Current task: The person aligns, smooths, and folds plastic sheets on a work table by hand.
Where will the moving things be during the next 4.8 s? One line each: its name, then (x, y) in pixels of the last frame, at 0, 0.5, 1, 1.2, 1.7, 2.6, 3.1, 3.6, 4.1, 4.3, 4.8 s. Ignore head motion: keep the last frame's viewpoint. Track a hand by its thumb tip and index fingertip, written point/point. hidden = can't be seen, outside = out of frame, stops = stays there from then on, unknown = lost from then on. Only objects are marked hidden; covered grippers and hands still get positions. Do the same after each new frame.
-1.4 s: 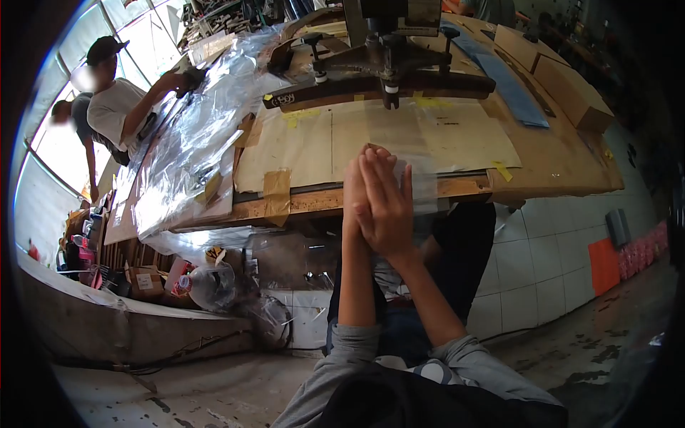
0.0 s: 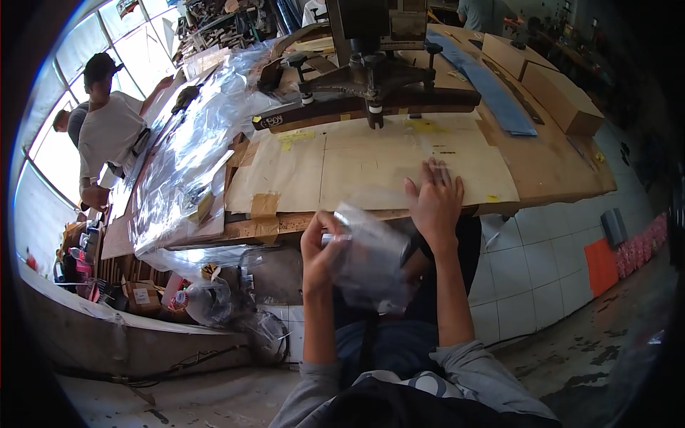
clear plastic sheet: (375, 255) (405, 290) (404, 295) (402, 303) (410, 305) (403, 283) (384, 283) (373, 299) (347, 287) (304, 267) (359, 256)
left hand: (347, 235)/(333, 232) (365, 310)/(353, 306) (367, 311)/(357, 307) (372, 313)/(362, 307) (381, 313)/(372, 308) (369, 298)/(360, 292) (347, 290)/(341, 288) (338, 301)/(337, 299) (300, 296)/(300, 293) (265, 265)/(266, 267) (325, 236)/(317, 240)
right hand: (410, 182)/(427, 166) (405, 172)/(422, 152) (405, 168)/(420, 148) (405, 166)/(420, 146) (405, 166)/(421, 147) (412, 163)/(421, 149) (428, 260)/(407, 277) (418, 267)/(391, 281) (390, 263)/(376, 265) (367, 293)/(350, 262) (400, 286)/(407, 257)

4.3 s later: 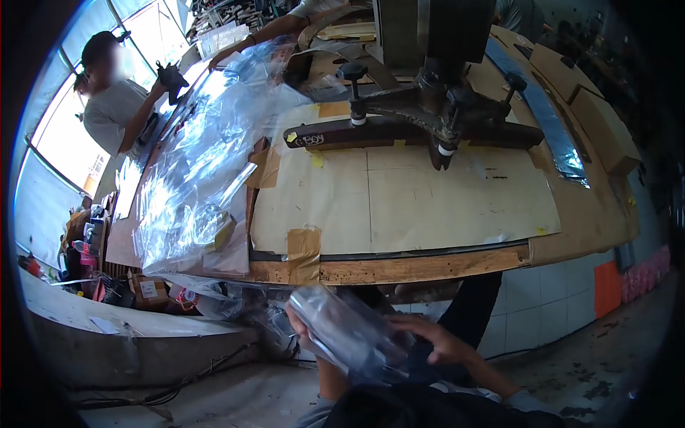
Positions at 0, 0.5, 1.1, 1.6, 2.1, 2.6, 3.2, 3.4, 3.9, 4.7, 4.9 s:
clear plastic sheet: (353, 336) (412, 320) (589, 275) (592, 161) (596, 173) stops
left hand: (306, 327)/(305, 323) (382, 306)/(370, 308) (489, 311)/(495, 288) (424, 309)/(429, 302) (348, 180)/(337, 180) (352, 191)/(351, 193) (348, 186)/(345, 192) (349, 185)/(340, 195) (351, 188)/(342, 197) (360, 143)/(328, 161) (357, 142)/(324, 160)
right hand: (418, 361)/(397, 318) (441, 339)/(452, 309) (651, 225)/(649, 202) (604, 102)/(603, 102) (522, 169)/(524, 172) stops

